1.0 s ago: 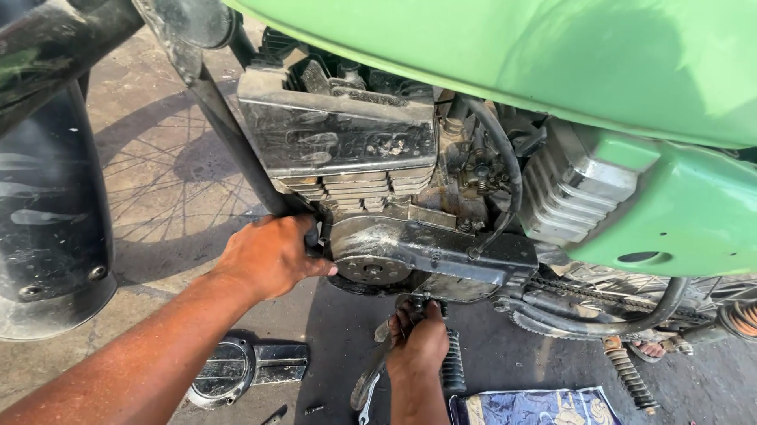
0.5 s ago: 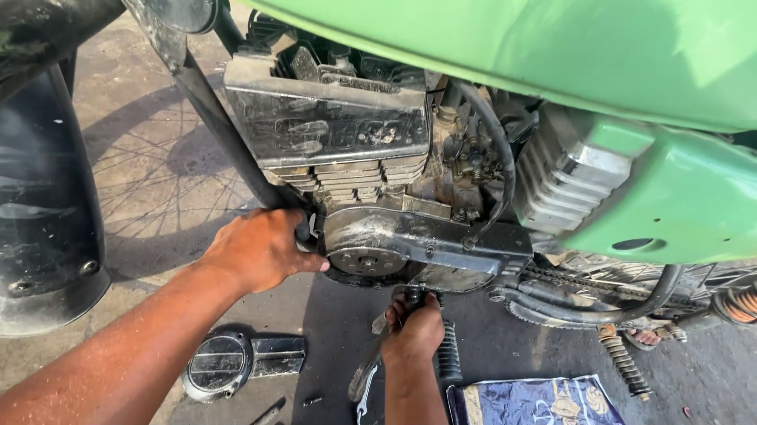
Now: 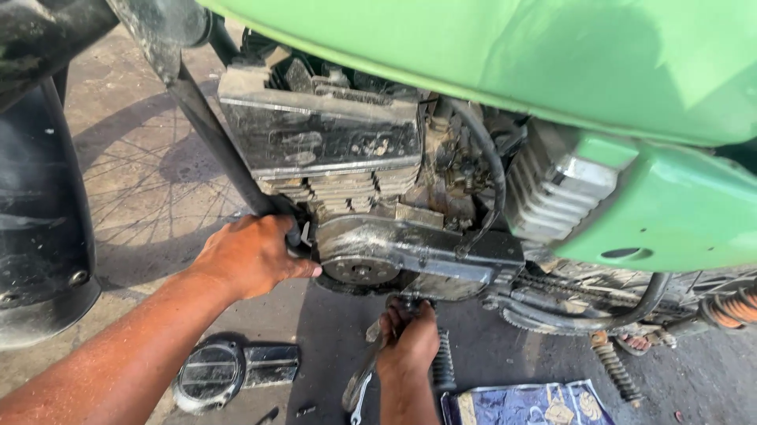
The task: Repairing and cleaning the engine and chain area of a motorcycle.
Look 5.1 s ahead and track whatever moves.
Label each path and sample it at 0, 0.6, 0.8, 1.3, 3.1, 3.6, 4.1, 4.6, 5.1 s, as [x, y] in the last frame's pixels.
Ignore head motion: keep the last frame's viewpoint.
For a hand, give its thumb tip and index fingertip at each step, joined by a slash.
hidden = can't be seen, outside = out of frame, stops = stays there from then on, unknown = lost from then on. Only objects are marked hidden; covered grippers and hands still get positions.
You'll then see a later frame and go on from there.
left hand: [320, 272]/[290, 236] [320, 273]/[288, 229] [321, 274]/[290, 228] [322, 273]/[292, 230] [332, 275]/[297, 233] [331, 274]/[300, 222] [335, 276]/[307, 230] [344, 275]/[299, 244] [345, 277]/[299, 243]

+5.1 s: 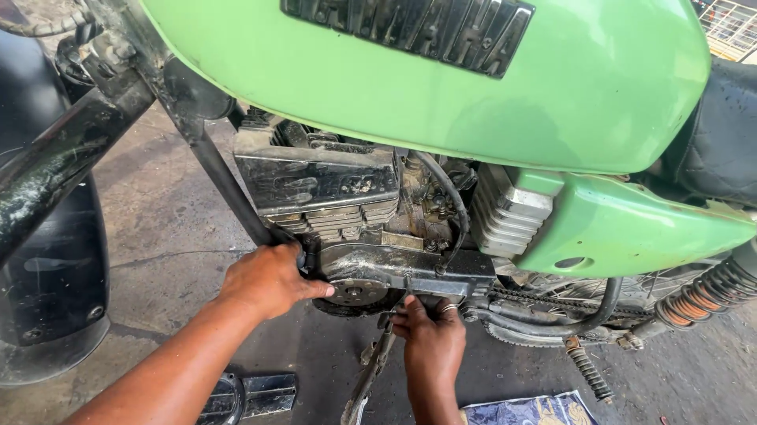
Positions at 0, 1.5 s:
right hand: [411, 297]/[408, 302] [418, 321]/[460, 302]

